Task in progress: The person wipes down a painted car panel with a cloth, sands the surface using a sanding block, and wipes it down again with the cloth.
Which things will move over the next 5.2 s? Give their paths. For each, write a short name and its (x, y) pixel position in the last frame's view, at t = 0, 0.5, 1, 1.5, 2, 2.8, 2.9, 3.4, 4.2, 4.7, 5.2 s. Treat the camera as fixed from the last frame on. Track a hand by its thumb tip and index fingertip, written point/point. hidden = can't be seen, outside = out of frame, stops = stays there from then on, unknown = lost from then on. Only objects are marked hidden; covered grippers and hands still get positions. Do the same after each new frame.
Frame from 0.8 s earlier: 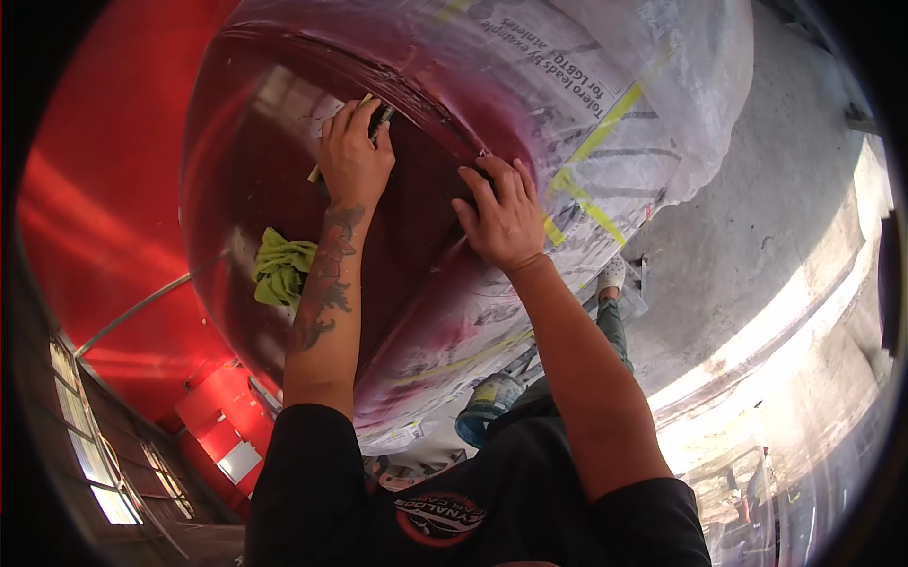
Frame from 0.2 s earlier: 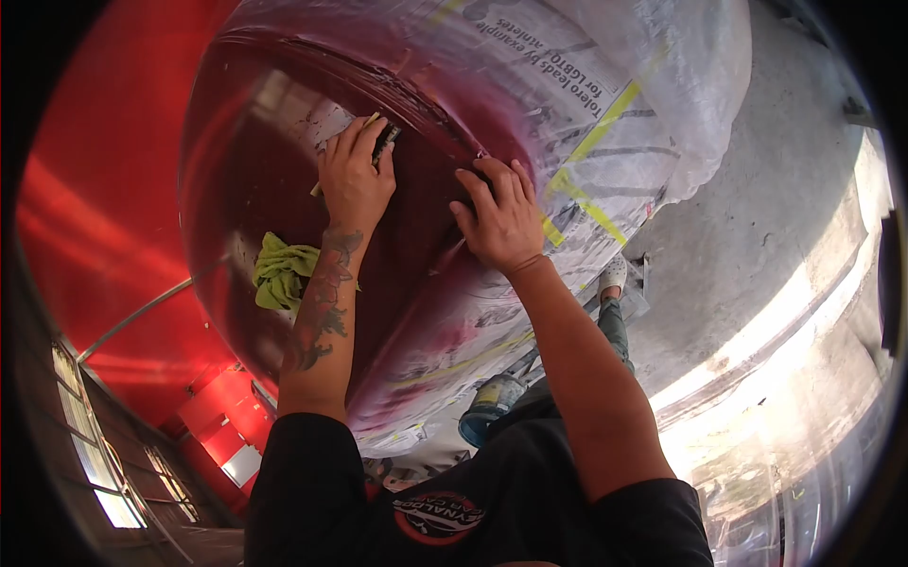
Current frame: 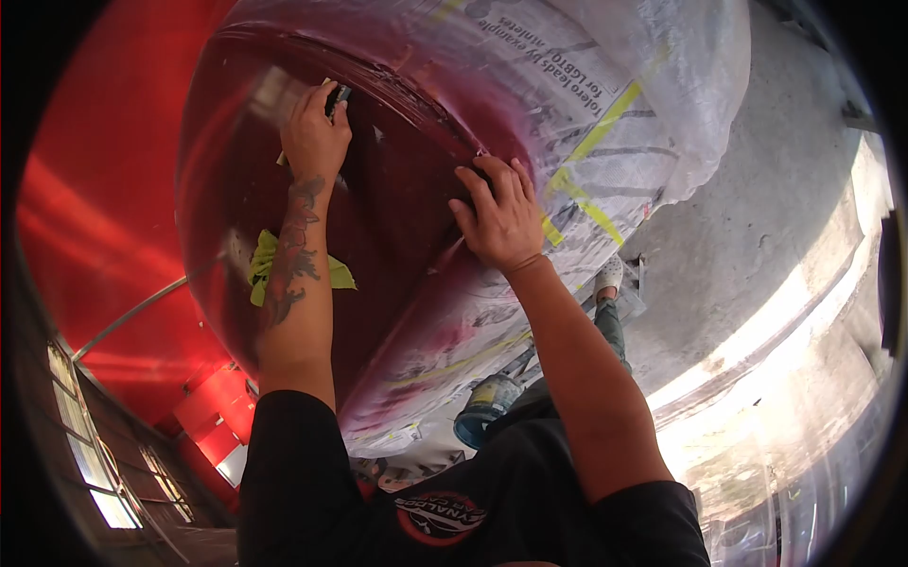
black and yellow sanding block: (315, 126) (341, 140) (339, 135) (348, 144) (359, 152) (359, 157) (339, 140) (311, 120) (354, 153) (365, 160) (367, 159)
left hand: (347, 110)/(342, 88) (365, 122)/(364, 97) (371, 123)/(370, 97) (372, 125)/(369, 100) (385, 139)/(386, 112) (384, 139)/(382, 111) (365, 123)/(362, 98) (340, 104)/(335, 82) (379, 139)/(379, 112) (397, 149)/(395, 121) (404, 151)/(400, 122)

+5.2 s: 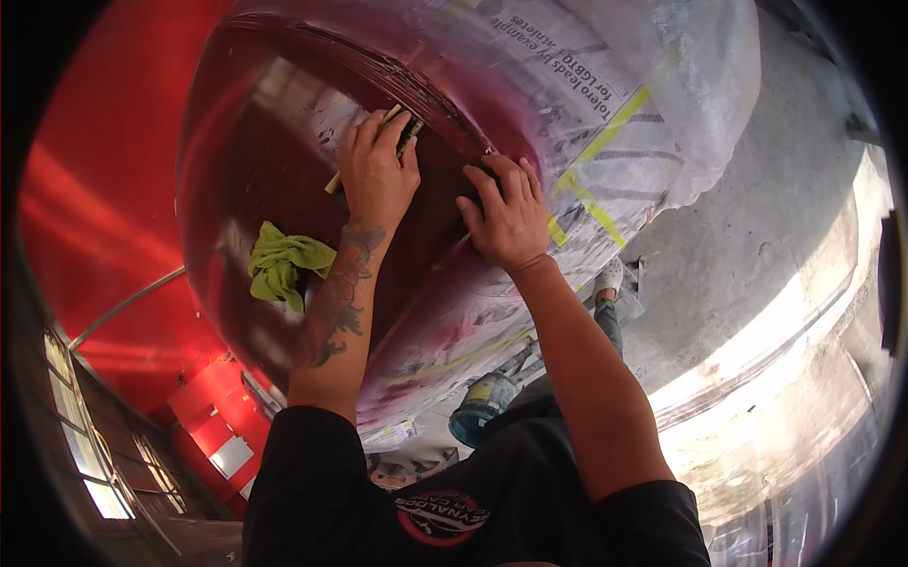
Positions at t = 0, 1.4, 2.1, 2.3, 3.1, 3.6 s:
black and yellow sanding block: (375, 153) (338, 126) (252, 157) (252, 157) (252, 157) (252, 148)
left hand: (412, 146)/(410, 117) (372, 109)/(369, 86) (342, 118)/(297, 88) (405, 118)/(353, 82) (454, 199)/(426, 151) (269, 163)/(240, 145)

